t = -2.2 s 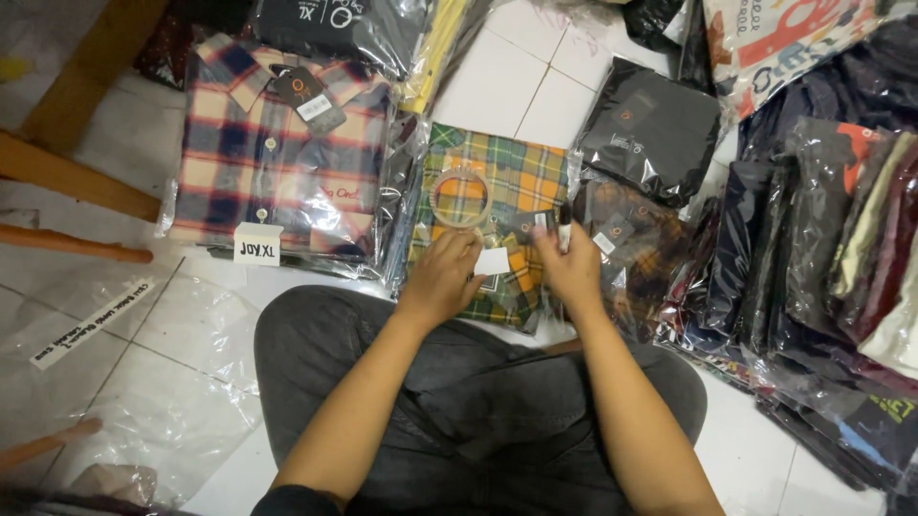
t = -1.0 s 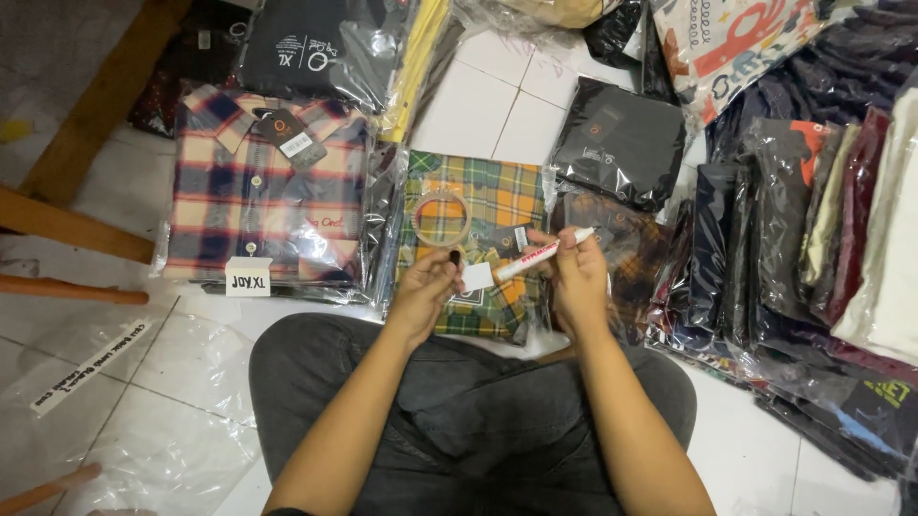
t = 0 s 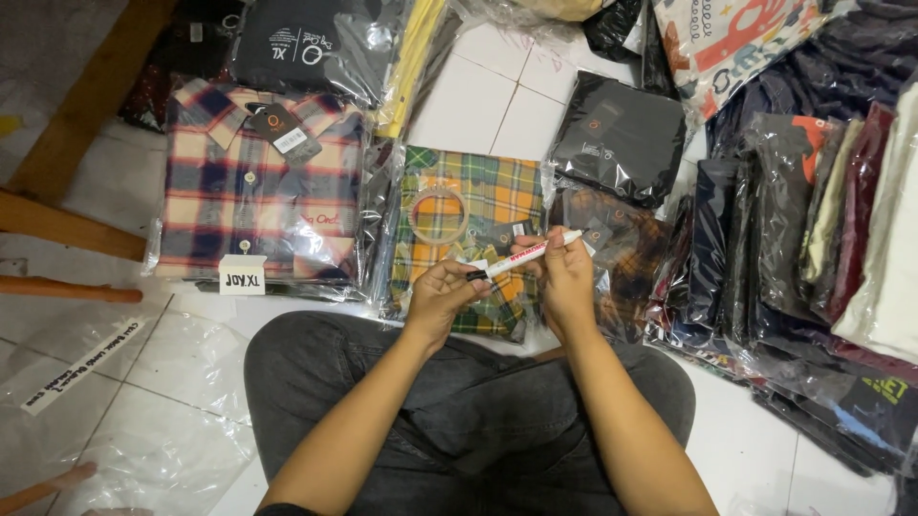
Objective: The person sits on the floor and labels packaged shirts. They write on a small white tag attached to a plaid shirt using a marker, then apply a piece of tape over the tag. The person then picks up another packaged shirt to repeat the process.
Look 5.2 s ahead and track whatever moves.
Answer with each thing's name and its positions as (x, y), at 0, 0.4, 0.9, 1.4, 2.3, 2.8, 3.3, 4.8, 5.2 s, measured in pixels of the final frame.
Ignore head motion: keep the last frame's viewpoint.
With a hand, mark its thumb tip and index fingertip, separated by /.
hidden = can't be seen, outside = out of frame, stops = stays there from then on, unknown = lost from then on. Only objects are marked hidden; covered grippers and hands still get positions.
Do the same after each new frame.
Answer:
white marker pen: (532, 252) (541, 252) (549, 252) (568, 233) (522, 251) (519, 248) (523, 256) (505, 257) (509, 253)
black marker cap: (476, 275) (491, 277) (505, 284) (527, 267) (568, 234) (566, 233) (572, 250) (541, 242) (551, 239)
left hand: (479, 284)/(473, 273) (501, 284)/(486, 276) (512, 296)/(497, 270) (458, 293)/(453, 265) (459, 286)/(454, 262) stops
right hand: (564, 234)/(552, 237) (567, 230)/(560, 236) (570, 222)/(567, 225) (573, 222)/(559, 209) (476, 272)/(486, 265) (476, 260)/(485, 259) (471, 257)/(481, 261) (461, 269)/(477, 273) (464, 262)/(476, 269)

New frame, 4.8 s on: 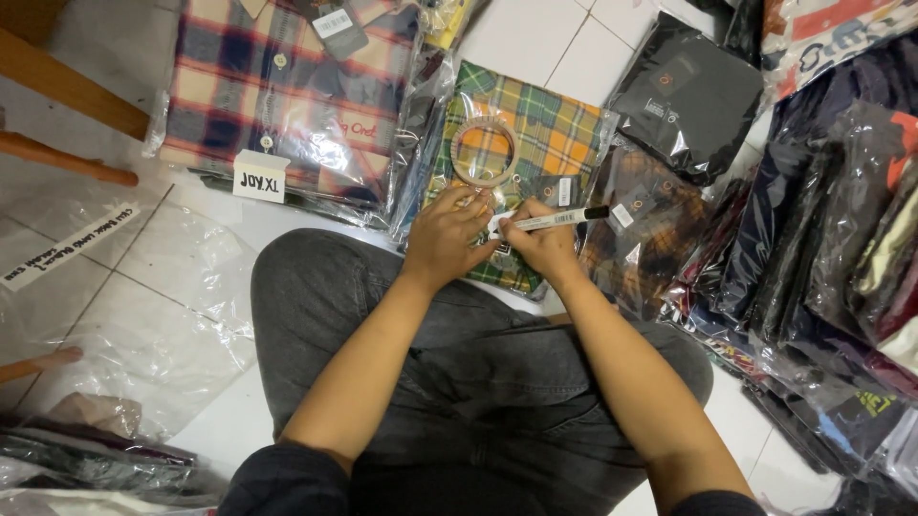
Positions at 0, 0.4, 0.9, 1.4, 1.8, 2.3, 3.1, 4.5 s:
white marker pen: (552, 219) (558, 216) (551, 219) (558, 214) (554, 217) (557, 216) (574, 214) (561, 214)
black marker cap: (597, 212) (608, 211) (596, 213) (608, 210) (601, 208) (607, 208) (626, 208) (612, 211)

